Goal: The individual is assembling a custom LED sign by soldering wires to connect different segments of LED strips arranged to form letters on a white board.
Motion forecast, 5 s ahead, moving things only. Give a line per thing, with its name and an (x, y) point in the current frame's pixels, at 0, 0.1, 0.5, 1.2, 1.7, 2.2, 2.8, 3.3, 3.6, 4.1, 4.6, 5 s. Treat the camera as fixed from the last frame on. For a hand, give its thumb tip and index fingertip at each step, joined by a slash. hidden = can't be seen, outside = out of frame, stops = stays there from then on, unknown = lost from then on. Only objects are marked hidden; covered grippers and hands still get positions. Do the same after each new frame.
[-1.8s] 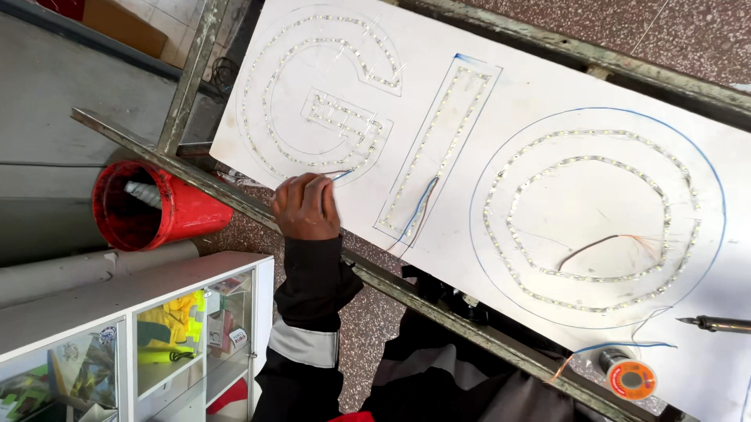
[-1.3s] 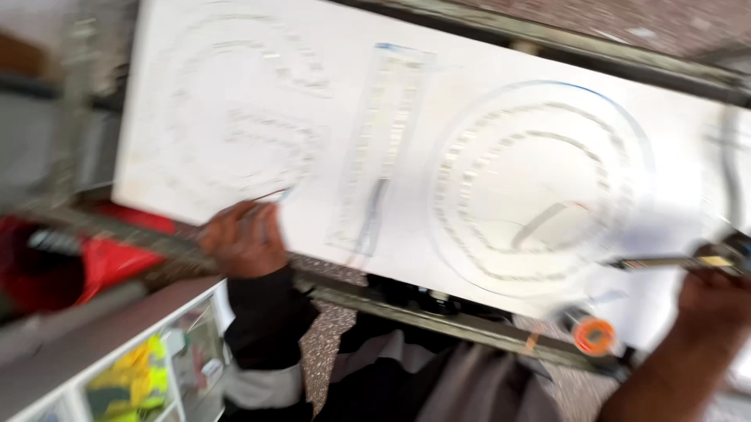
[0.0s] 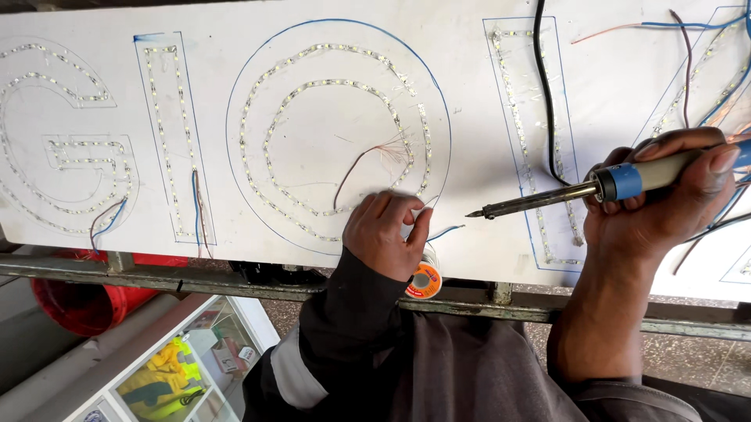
soldering iron with blue and grey handle: (610, 184) (609, 183) (590, 176) (592, 183) (556, 188) (551, 190) (547, 190) (545, 190) (543, 190) (541, 192) (540, 192) (562, 194)
thin silver solder wire strand: (429, 209) (430, 205) (417, 210) (409, 217) (420, 221) (425, 222) (425, 222) (424, 222) (425, 223) (423, 224) (422, 224) (415, 226)
left hand: (423, 206)/(418, 212) (420, 205)/(418, 211) (408, 213)/(407, 219) (403, 219)/(405, 219) (412, 229)/(412, 226) (416, 229)/(416, 229) (415, 229)/(416, 226) (415, 232)/(418, 227) (416, 230)/(416, 228) (414, 230)/(413, 227) (413, 231)/(412, 228) (407, 232)/(404, 231)
right hand: (727, 156)/(653, 163) (729, 154)/(655, 162) (700, 143)/(637, 156) (689, 148)/(637, 164) (653, 159)/(602, 170) (646, 164)/(599, 173) (640, 164)/(596, 172) (637, 162)/(594, 171) (633, 163)/(594, 170) (628, 163)/(591, 169) (629, 160)/(591, 167) (645, 166)/(608, 161)

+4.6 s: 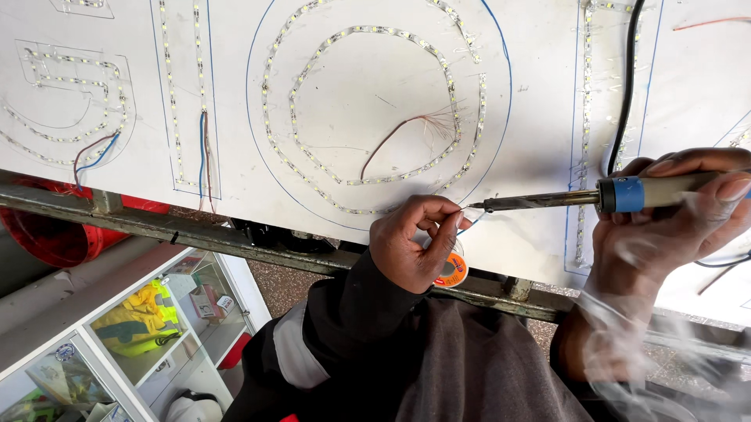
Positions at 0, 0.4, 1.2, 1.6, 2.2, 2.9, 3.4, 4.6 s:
soldering iron with blue and grey handle: (610, 196) (607, 196) (549, 94) (373, 72) outside (78, 76) (120, 94) (149, 180)
short blue wire: (94, 162) (94, 162) (94, 162) (94, 162) (94, 162) (96, 170) (99, 172) (137, 201)
thin silver solder wire strand: (464, 209) (455, 210) (414, 220) (414, 220) hidden hidden hidden hidden
left hand: (454, 215)/(455, 213) (447, 216)/(444, 214) (213, 235)/(211, 228) (156, 217)/(152, 213) (180, 196)/(169, 196) (70, 174)/(57, 164) (32, 185)/(63, 178) (84, 201)/(109, 206)
right hand: (742, 178)/(676, 177) (714, 182)/(666, 168) (594, 46)/(595, 97) (368, 6)/(416, 62) outside outside/(97, 39) (48, 27)/(146, 59) (94, 168)/(171, 157)

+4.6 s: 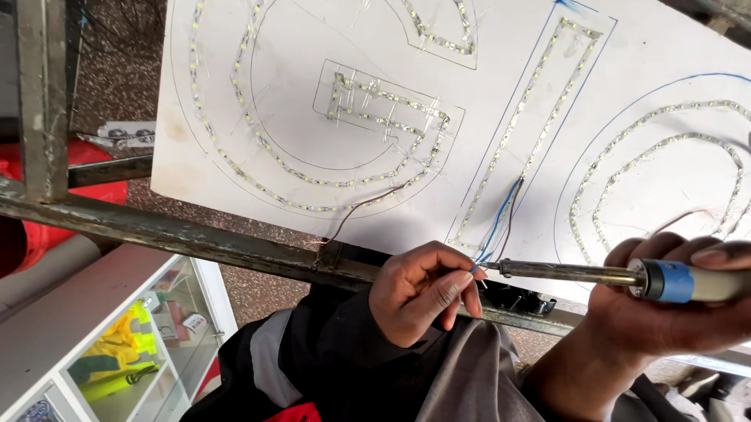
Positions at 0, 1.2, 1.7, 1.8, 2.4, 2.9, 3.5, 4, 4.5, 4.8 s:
soldering iron with blue and grey handle: (645, 279) (669, 270) (657, 256) (634, 239) (540, 172) (532, 166) (530, 166) (567, 194) (534, 200) (524, 206)
short blue wire: (474, 268) (477, 257) (412, 237) (386, 228) (393, 207) (392, 201) (390, 200) stops
left hand: (463, 275)/(475, 279) (463, 264)/(477, 269) (402, 236)/(403, 229) (376, 228)/(374, 220) (376, 210)/(387, 206) (372, 206)/(385, 199) (370, 204)/(383, 199) (368, 207)/(376, 202) stops
right hand: outside/(701, 265) outside/(712, 257) (741, 265)/(697, 243) (721, 243)/(675, 221) (629, 146)/(593, 154) (623, 138)/(587, 149) (619, 136)/(586, 147) (651, 193)/(614, 178) (622, 197)/(596, 202) (618, 207)/(598, 212)

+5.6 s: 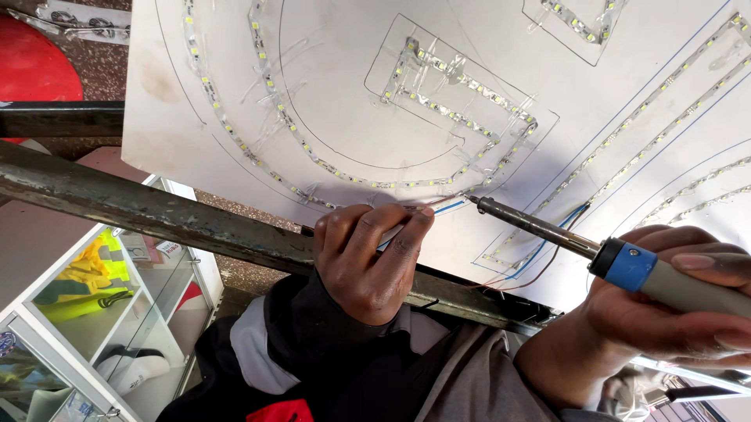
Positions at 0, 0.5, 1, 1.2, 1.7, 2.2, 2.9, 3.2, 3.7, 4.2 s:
right hand: (748, 334)/(690, 283) (742, 345)/(684, 280) (739, 344)/(681, 278) (737, 345)/(682, 276) (734, 347)/(685, 270) (733, 348)/(687, 268) (734, 346)/(685, 270) (731, 345)/(685, 270) (736, 348)/(686, 269) (739, 346)/(686, 269)

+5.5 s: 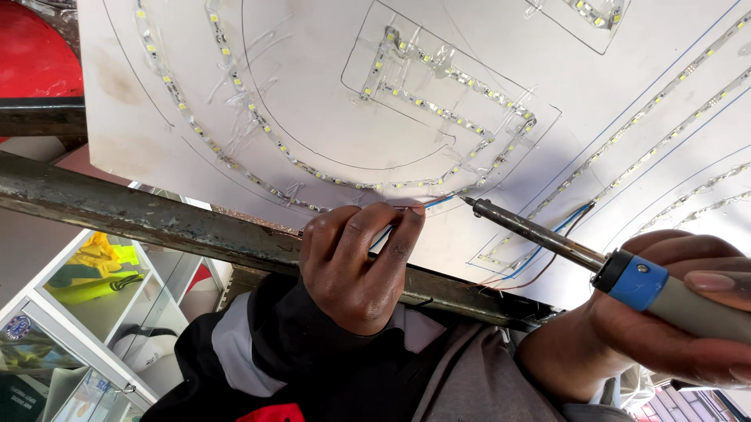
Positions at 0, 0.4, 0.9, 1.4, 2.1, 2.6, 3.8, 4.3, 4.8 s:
soldering iron with blue and grey handle: (614, 273) (620, 275) (625, 282) (622, 280) (650, 290) (636, 294) (629, 298) (629, 302) (633, 305)
short blue wire: (426, 205) (425, 205) (427, 205) (425, 207) (431, 211) (430, 211) (423, 228) (418, 224) (427, 221)
left hand: (405, 213)/(417, 212) (400, 211)/(418, 210) (398, 212)/(419, 210) (400, 213)/(417, 212) (408, 214)/(421, 218) (408, 216)/(422, 216) (401, 235)/(401, 249) (398, 234)/(405, 238) (414, 225)/(405, 222)
right hand: (750, 370)/(704, 279) outside/(708, 280) outside/(708, 291) outside/(707, 286) outside/(718, 306) outside/(716, 300) outside/(704, 303) outside/(704, 307) outside/(706, 308)

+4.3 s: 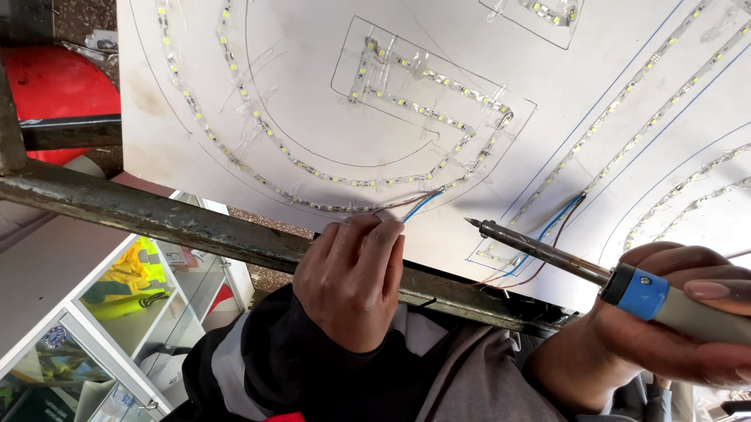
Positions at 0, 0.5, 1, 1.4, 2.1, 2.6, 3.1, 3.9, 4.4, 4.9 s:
soldering iron with blue and grey handle: (618, 285) (625, 290) (625, 292) (632, 293) (639, 286) (675, 307) outside outside outside outside
short blue wire: (408, 216) (414, 210) (413, 198) (411, 206) (423, 202) (432, 204) (439, 227) stops
left hand: (391, 225)/(397, 229) (402, 214)/(395, 213) (394, 196)/(387, 199) (394, 204)/(397, 199) (410, 199)/(413, 205) (418, 204)/(421, 213) (563, 275)/(564, 273) outside (699, 263)/(704, 269) (681, 265)/(711, 257)
right hand: outside/(696, 287) outside/(700, 290) outside/(701, 295) outside/(697, 299) outside/(698, 291) outside/(726, 330) outside outside outside outside

